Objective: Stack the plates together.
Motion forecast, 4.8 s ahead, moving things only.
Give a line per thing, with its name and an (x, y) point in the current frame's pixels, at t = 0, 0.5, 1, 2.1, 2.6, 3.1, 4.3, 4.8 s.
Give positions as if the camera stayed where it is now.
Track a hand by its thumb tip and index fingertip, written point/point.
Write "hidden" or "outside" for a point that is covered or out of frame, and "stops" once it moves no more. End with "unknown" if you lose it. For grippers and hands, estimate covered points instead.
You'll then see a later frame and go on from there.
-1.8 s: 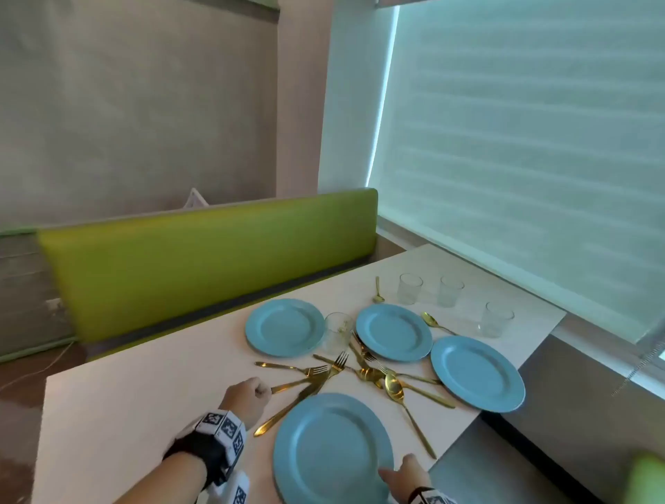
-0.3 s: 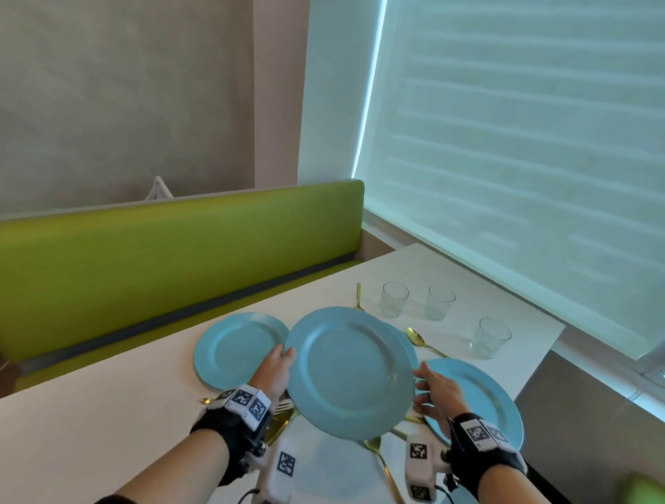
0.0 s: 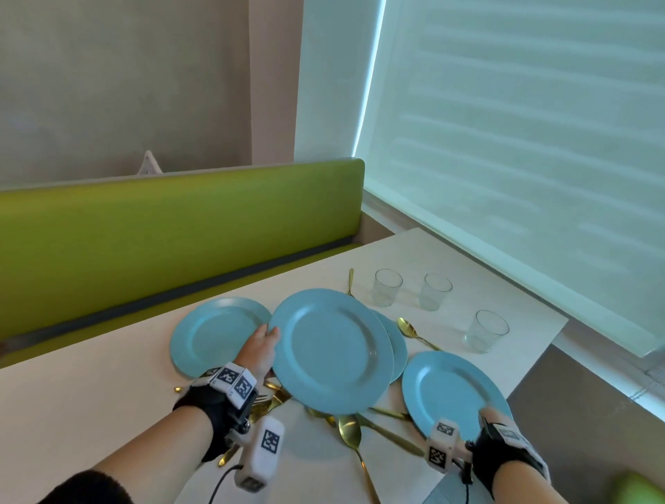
light blue plate: (331, 350) (327, 346) (325, 353) (285, 340) (298, 310) (301, 311) (261, 332) (273, 330)
light blue plate: (455, 398) (458, 402) (466, 386) (276, 345) (288, 311) (292, 312) hidden hidden
light blue plate: (219, 337) (219, 337) (219, 337) (219, 337) (219, 337) (210, 336) (255, 336) hidden
left hand: (277, 327)/(286, 329) (273, 323)/(282, 323) (270, 326)/(279, 330) (191, 322)/(212, 324) (181, 351)/(164, 360) (177, 346)/(184, 349) (165, 309)/(193, 319) (208, 310)/(218, 316)
right hand: (458, 402)/(472, 413) (471, 413)/(493, 426) (491, 430)/(489, 426) (327, 336)/(315, 335) (330, 298)/(325, 291) (336, 297)/(332, 292) (312, 311)/(317, 311) (379, 321)/(373, 334)

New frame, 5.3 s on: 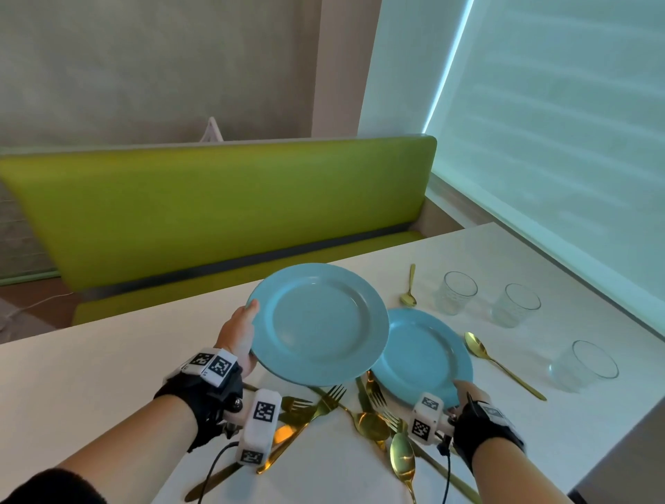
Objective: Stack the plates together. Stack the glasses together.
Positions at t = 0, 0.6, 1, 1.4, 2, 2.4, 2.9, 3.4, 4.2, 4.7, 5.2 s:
light blue plate: (318, 323) (331, 341) (326, 349) (244, 371) (128, 440) (106, 455) (80, 433) (76, 405) (67, 395) stops
light blue plate: (421, 356) (460, 387) (404, 387) (197, 431) hidden hidden hidden hidden hidden hidden hidden
left hand: (256, 302)/(266, 309) (256, 314)/(269, 322) (231, 320)/(253, 326) (134, 339)/(154, 345) outside/(16, 439) outside outside outside (30, 379)/(28, 366) (213, 350)/(221, 343) (292, 344)/(292, 333)
right hand: (455, 385)/(448, 392) (517, 376)/(503, 390) (485, 353)/(466, 352) (318, 380)/(338, 372) (180, 427)/(180, 439) (152, 451)/(142, 460) (117, 420)/(115, 426) (97, 379)/(119, 383) (167, 369)/(199, 356) (341, 375)/(376, 354) (323, 371)/(354, 330)

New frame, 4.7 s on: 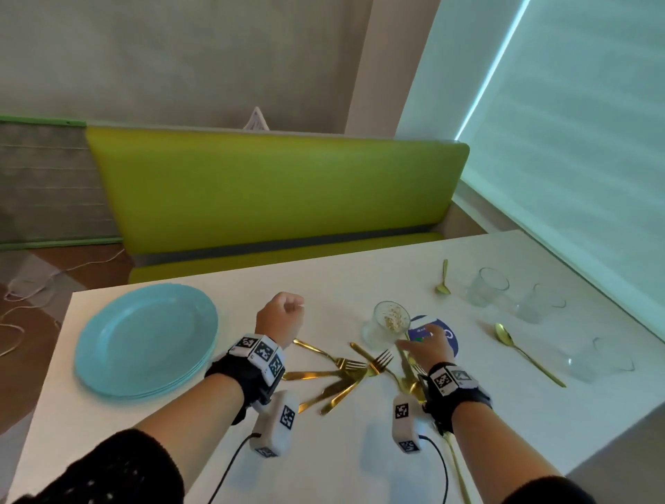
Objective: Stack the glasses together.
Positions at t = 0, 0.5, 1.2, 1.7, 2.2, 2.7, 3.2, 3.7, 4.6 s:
clear drinking glass: (387, 324) (387, 322) (391, 291) (379, 275) (378, 273) (377, 273) (304, 325) (155, 407) (111, 417)
clear drinking glass: (486, 287) (486, 287) (486, 287) (486, 287) (488, 284) (485, 271) (388, 313) (236, 395) (170, 410)
left hand: (297, 306)/(303, 302) (354, 311)/(351, 303) (404, 317)/(379, 285) (393, 294)/(366, 270) (393, 290)/(367, 268) (394, 293)/(367, 272) (326, 353)/(293, 316) (182, 439)/(139, 402) (134, 453)/(105, 422)
right hand: (394, 343)/(422, 330) (375, 339)/(400, 308) (393, 311)/(408, 272) (483, 292)/(520, 292) (473, 287)/(506, 287) (470, 274)/(496, 270) (372, 329)/(397, 300) (223, 421)/(255, 367) (161, 443)/(192, 383)

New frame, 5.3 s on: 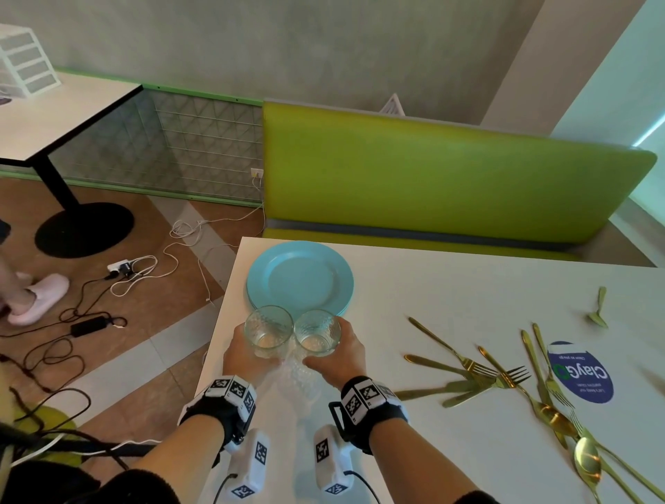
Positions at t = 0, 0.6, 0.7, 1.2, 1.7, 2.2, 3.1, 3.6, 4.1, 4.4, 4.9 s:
clear drinking glass: outside outside outside outside outside outside outside (650, 335) (627, 325) (626, 325) (608, 321)
left hand: (279, 360)/(271, 338) (298, 350)/(235, 301) (307, 329)/(247, 291) (427, 284)/(418, 261) (578, 284)/(564, 268) (578, 287)/(565, 273) (648, 333)/(620, 293) outside/(654, 324) (664, 357)/(632, 319) (663, 355)/(632, 317) (648, 354)/(611, 312)
right hand: (307, 358)/(331, 318) (321, 356)/(359, 308) (338, 351)/(378, 305) (512, 339)/(552, 316) outside outside outside outside outside outside outside

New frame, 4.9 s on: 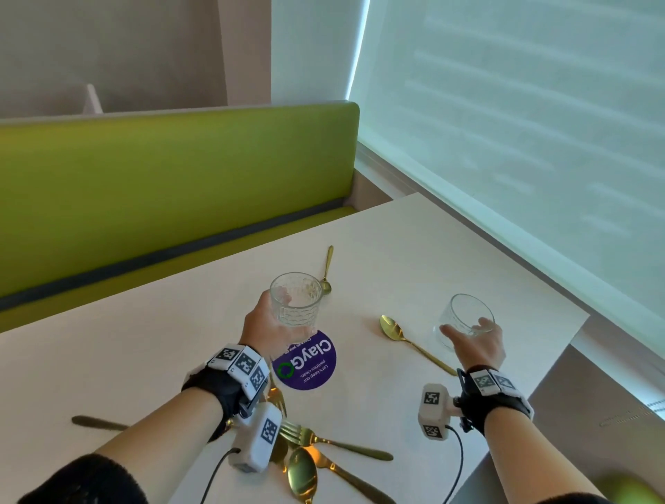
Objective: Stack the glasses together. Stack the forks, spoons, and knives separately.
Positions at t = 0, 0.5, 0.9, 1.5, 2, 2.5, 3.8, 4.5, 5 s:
clear drinking glass: (296, 301) (147, 438) outside outside outside outside outside stops
clear drinking glass: (464, 320) (290, 420) outside outside outside outside outside stops
gold fork: (142, 428) (142, 428) (142, 428) (142, 428) (142, 428) (142, 428) (142, 428) (138, 420) (119, 383)
left hand: (317, 330)/(289, 295) (171, 497)/(135, 416) outside outside outside outside (113, 428)/(125, 407) (104, 419)/(125, 413) (107, 395)/(110, 394)
right hand: (444, 325)/(479, 321) (263, 446)/(312, 389) outside outside outside outside (228, 442)/(236, 429) (210, 444)/(216, 454) (190, 449)/(200, 467)

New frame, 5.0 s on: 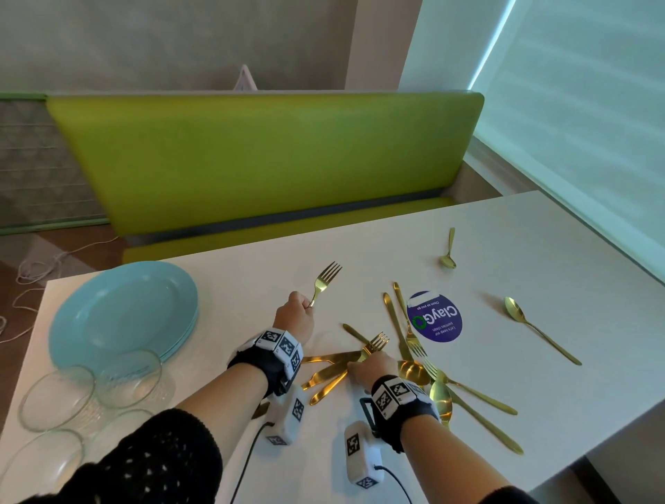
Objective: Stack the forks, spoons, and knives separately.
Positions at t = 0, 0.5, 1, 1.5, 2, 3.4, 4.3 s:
gold fork: (314, 298) (324, 309) (343, 304) (321, 288) (316, 289) (369, 339) (367, 329)
gold fork: (350, 368) (352, 343) (341, 311) (322, 287) (316, 289) (370, 339) (368, 329)
gold fork: (407, 321) (407, 321) (407, 321) (407, 321) (404, 304) (377, 333) (369, 327)
gold fork: (469, 391) (469, 391) hidden hidden hidden hidden (456, 378)
left hand: (310, 304)/(306, 305) (319, 316)/(328, 321) (335, 314)/(347, 315) (317, 294)/(327, 303) (312, 295)/(322, 303) (369, 348)/(368, 361) (359, 336)/(370, 347)
right hand: (352, 361)/(359, 375) (348, 343)/(354, 356) (338, 311)/(346, 324) (410, 306)/(415, 317) (411, 316)/(417, 324) (384, 340)/(382, 333) (472, 374)/(462, 369)

